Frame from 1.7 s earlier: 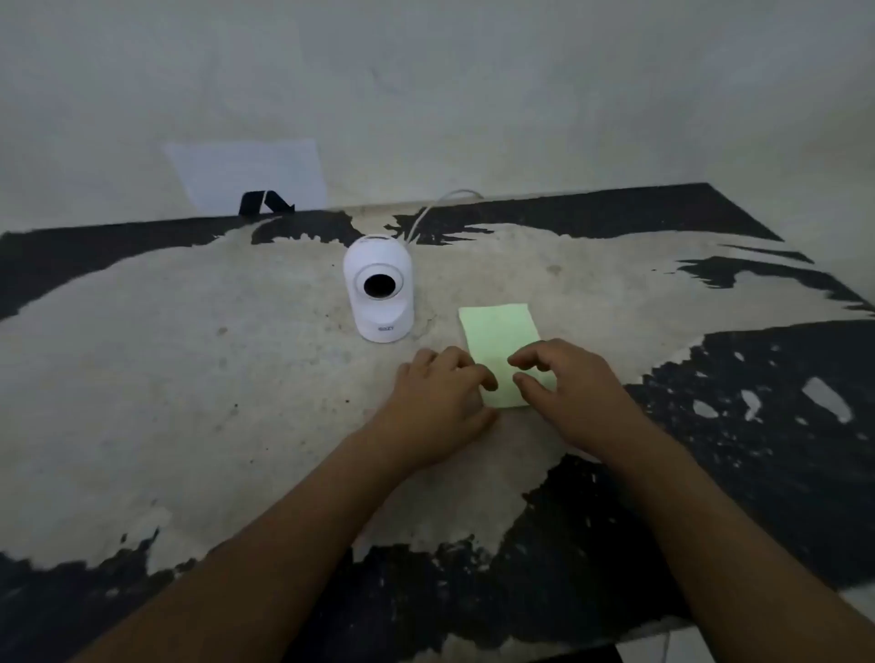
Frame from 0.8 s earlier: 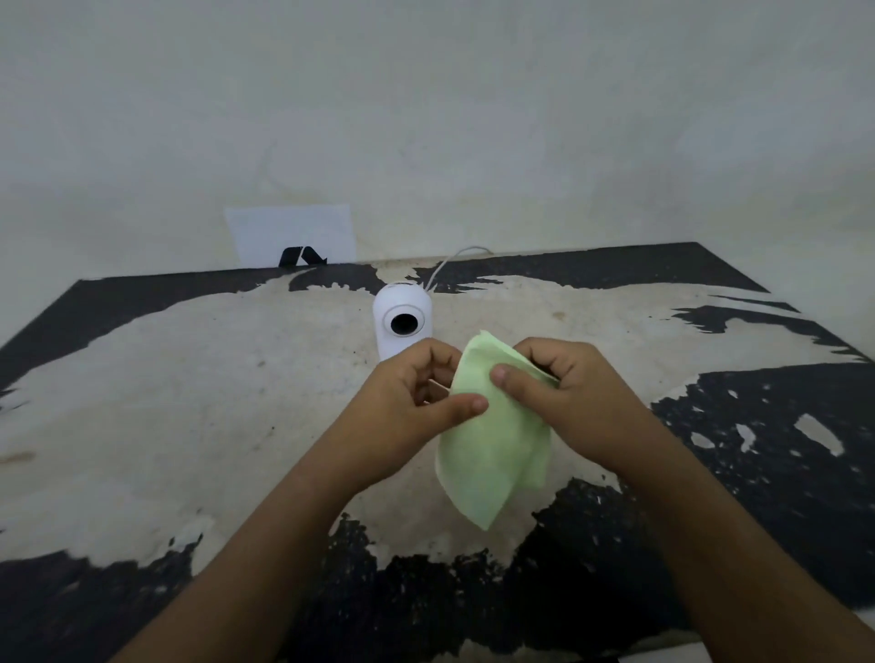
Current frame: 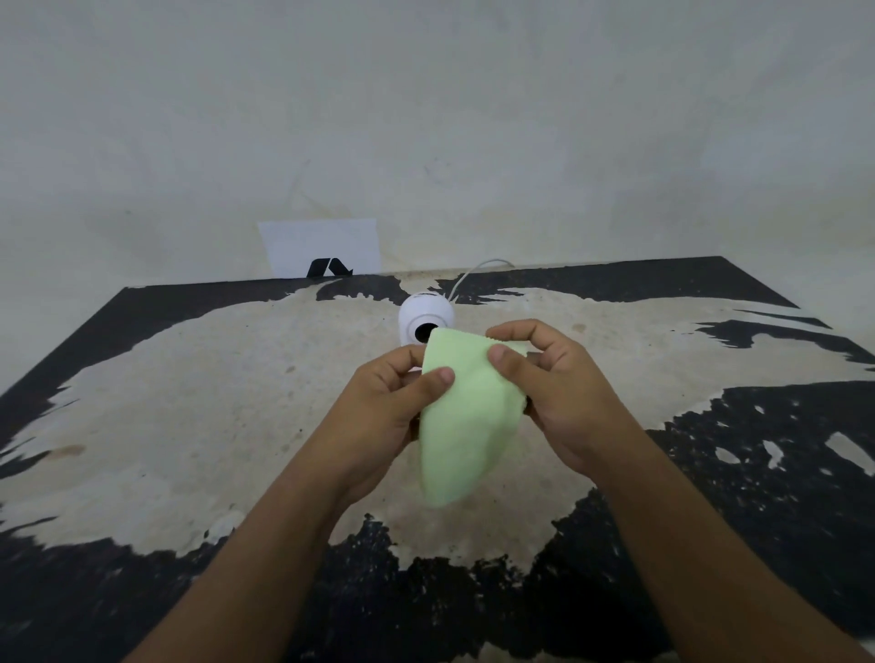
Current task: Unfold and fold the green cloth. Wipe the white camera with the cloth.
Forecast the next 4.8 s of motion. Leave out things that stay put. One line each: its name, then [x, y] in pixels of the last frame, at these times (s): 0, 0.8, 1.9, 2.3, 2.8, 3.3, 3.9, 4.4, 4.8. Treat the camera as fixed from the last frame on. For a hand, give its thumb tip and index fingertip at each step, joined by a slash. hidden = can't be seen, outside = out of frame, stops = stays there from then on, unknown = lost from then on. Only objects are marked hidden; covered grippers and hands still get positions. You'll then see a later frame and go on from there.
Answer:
light green cloth: [468, 410] [438, 431] [433, 412] [434, 385] [456, 391] [467, 344] [443, 290] [446, 293] [458, 320]
left hand: [448, 376]/[460, 370] [427, 413]/[428, 375] [405, 370]/[428, 391] [392, 355]/[413, 368] [433, 335]/[440, 362] [436, 376]/[400, 325] [443, 369]/[410, 324] stops
right hand: [492, 348]/[488, 335] [457, 409]/[460, 372] [452, 378]/[418, 380] [482, 357]/[485, 360] [449, 370]/[444, 365] [475, 327]/[467, 327] [429, 295]/[441, 289] [426, 299]/[444, 287] [424, 318]/[448, 308]

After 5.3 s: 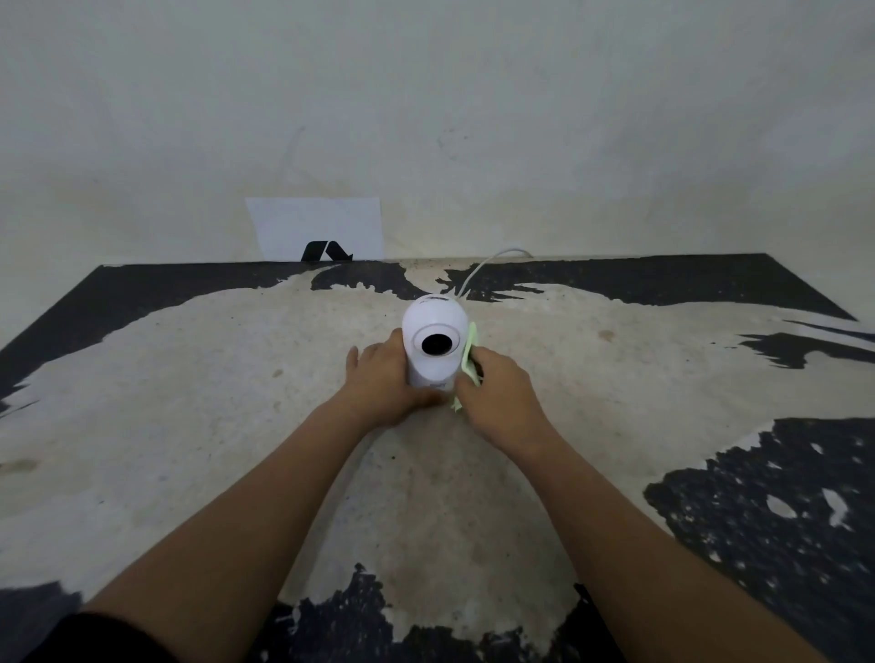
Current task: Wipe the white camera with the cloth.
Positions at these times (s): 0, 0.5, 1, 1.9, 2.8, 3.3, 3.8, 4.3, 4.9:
light green cloth: [469, 362] [432, 403] [352, 346] [404, 348] [414, 322] [412, 422] [439, 301] [442, 281] [443, 298]
left hand: [452, 391]/[412, 335] [418, 372]/[406, 319] [357, 333]/[353, 332] [428, 357]/[425, 318] [418, 337]/[400, 292] [396, 406]/[432, 386] [420, 279]/[424, 262] [453, 391]/[413, 320] [453, 382]/[409, 326]
right hand: [457, 377]/[458, 375] [439, 385]/[428, 387] [446, 307]/[451, 287] [451, 309]/[445, 293] [450, 308]/[447, 293] [455, 308]/[451, 293] [445, 299]/[446, 297] [455, 294]/[449, 290] [416, 290]/[421, 294]

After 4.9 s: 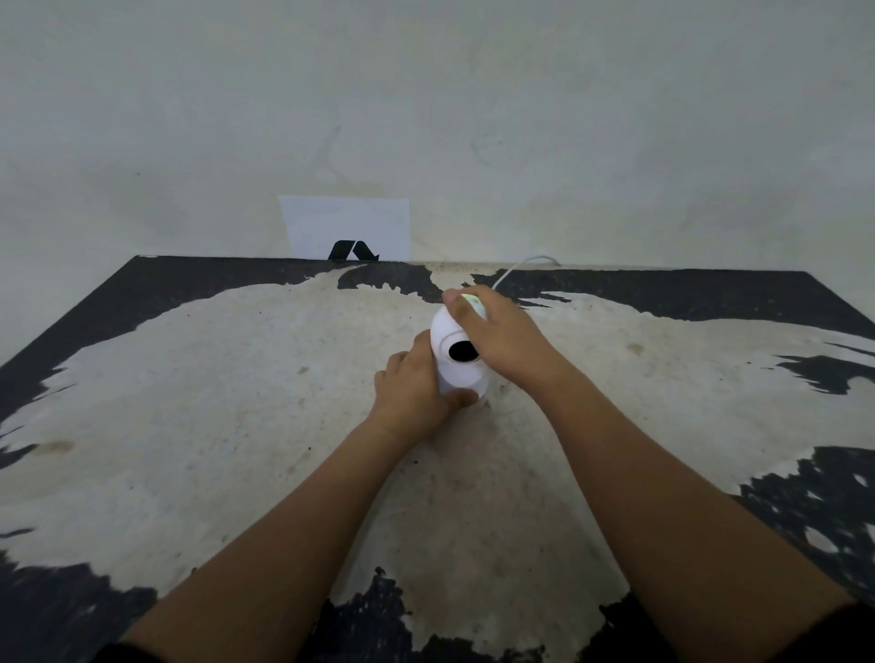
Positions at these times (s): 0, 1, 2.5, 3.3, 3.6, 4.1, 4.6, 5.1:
light green cloth: [473, 303] [478, 299] [472, 377] [460, 292] [428, 354] [462, 436] [461, 426] [482, 375]
left hand: [478, 388]/[435, 329] [469, 376]/[437, 330] [455, 350]/[450, 345] [453, 287]/[471, 309] [420, 324]/[449, 339] [448, 398]/[468, 413] [455, 392]/[460, 395] [431, 316]/[445, 296]
right hand: [447, 295]/[451, 298] [437, 326]/[469, 297] [465, 343]/[457, 336] [479, 311]/[478, 300] [481, 310]/[480, 302] [480, 311]/[479, 304] [469, 408]/[476, 398] [490, 357]/[501, 362]

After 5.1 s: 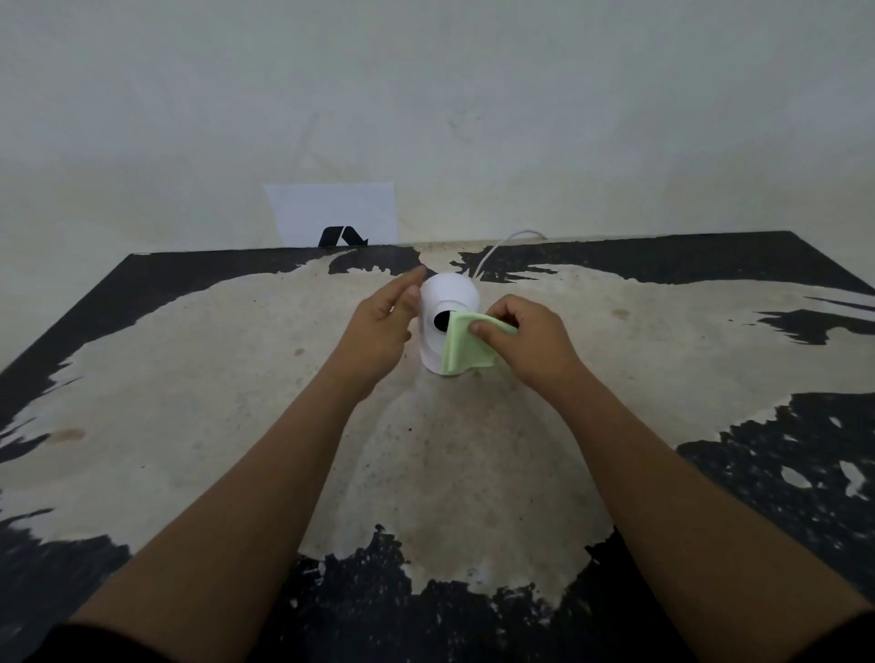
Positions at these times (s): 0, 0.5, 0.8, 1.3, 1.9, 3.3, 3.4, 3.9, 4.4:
light green cloth: [469, 343] [432, 359] [426, 354] [460, 361] [449, 370] [444, 378] [440, 367] [453, 363] [443, 378]
left hand: [415, 288]/[428, 269] [415, 290]/[432, 274] [416, 290]/[432, 276] [415, 292]/[428, 273] [416, 291]/[430, 271] [420, 376]/[409, 367] [419, 367]/[411, 358] [442, 356]/[422, 324] [439, 361]/[419, 313]
right hand: [476, 326]/[486, 330] [427, 339]/[472, 306] [412, 332]/[472, 308] [453, 345]/[475, 315] [445, 350]/[477, 318] [476, 284]/[471, 287] [469, 261]/[464, 268] [462, 277]/[458, 277] [461, 278]/[458, 276]

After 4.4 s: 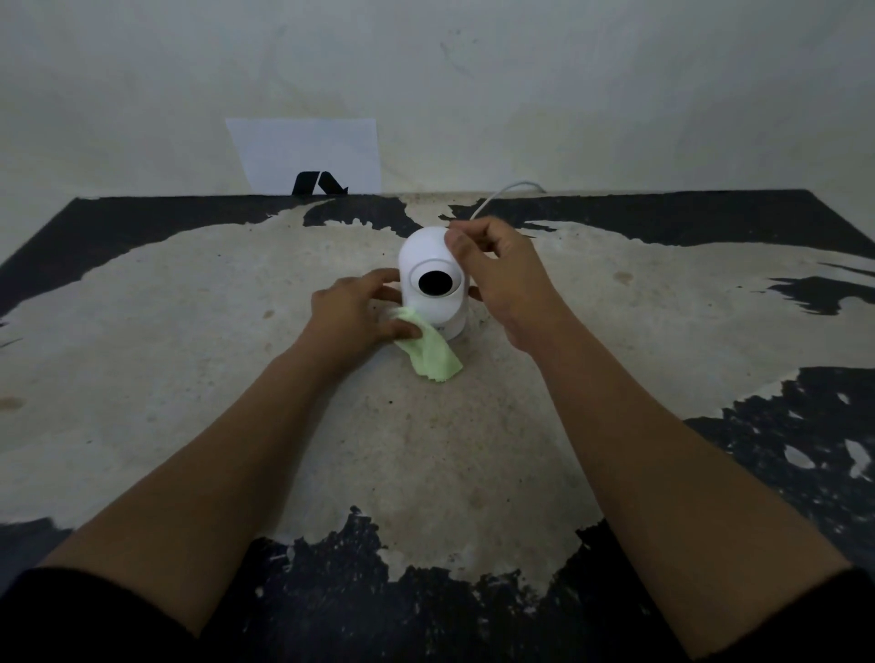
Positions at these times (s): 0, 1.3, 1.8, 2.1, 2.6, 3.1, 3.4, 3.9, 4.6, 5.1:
light green cloth: [428, 346] [449, 355] [422, 344] [403, 329] [471, 341] [455, 314] [442, 295] [442, 287] [429, 321] [446, 292]
left hand: [424, 327]/[403, 272] [434, 328]/[401, 282] [390, 318]/[399, 289] [382, 305]/[404, 291] [461, 329]/[405, 280] [438, 292]/[411, 237] [433, 267]/[414, 226] [436, 289]/[420, 239] [406, 232]/[419, 245] [415, 240]/[415, 247]
right hand: [451, 232]/[447, 231] [450, 231]/[447, 233] [452, 231]/[447, 236] [450, 231]/[446, 235] [453, 230]/[447, 236] [453, 229]/[446, 232] [444, 281]/[449, 229] [449, 262]/[452, 229] [428, 300]/[454, 229] [448, 270]/[450, 230]

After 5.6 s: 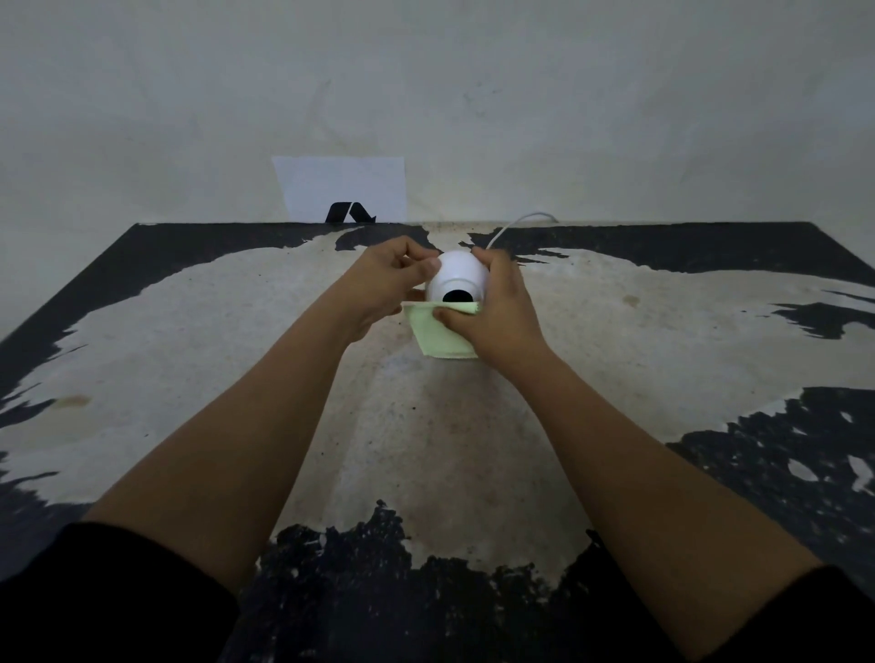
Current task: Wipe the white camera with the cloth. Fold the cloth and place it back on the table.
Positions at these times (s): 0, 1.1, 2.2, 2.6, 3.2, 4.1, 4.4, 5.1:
light green cloth: [440, 331] [457, 311] [485, 274] [412, 176] [424, 245] [446, 371] [530, 402] [573, 385]
left hand: [442, 262]/[439, 266] [440, 260]/[437, 268] [470, 275]/[461, 245] [400, 193]/[387, 201] [435, 238]/[454, 276] [449, 359]/[464, 364] [515, 357]/[528, 382] [513, 405]/[506, 396]
right hand: [436, 312]/[474, 255] [450, 297]/[470, 255] [483, 247]/[487, 245] [470, 259]/[477, 257] [475, 260]/[491, 271] [431, 408]/[450, 359] [541, 383]/[541, 371] [541, 334]/[536, 319]

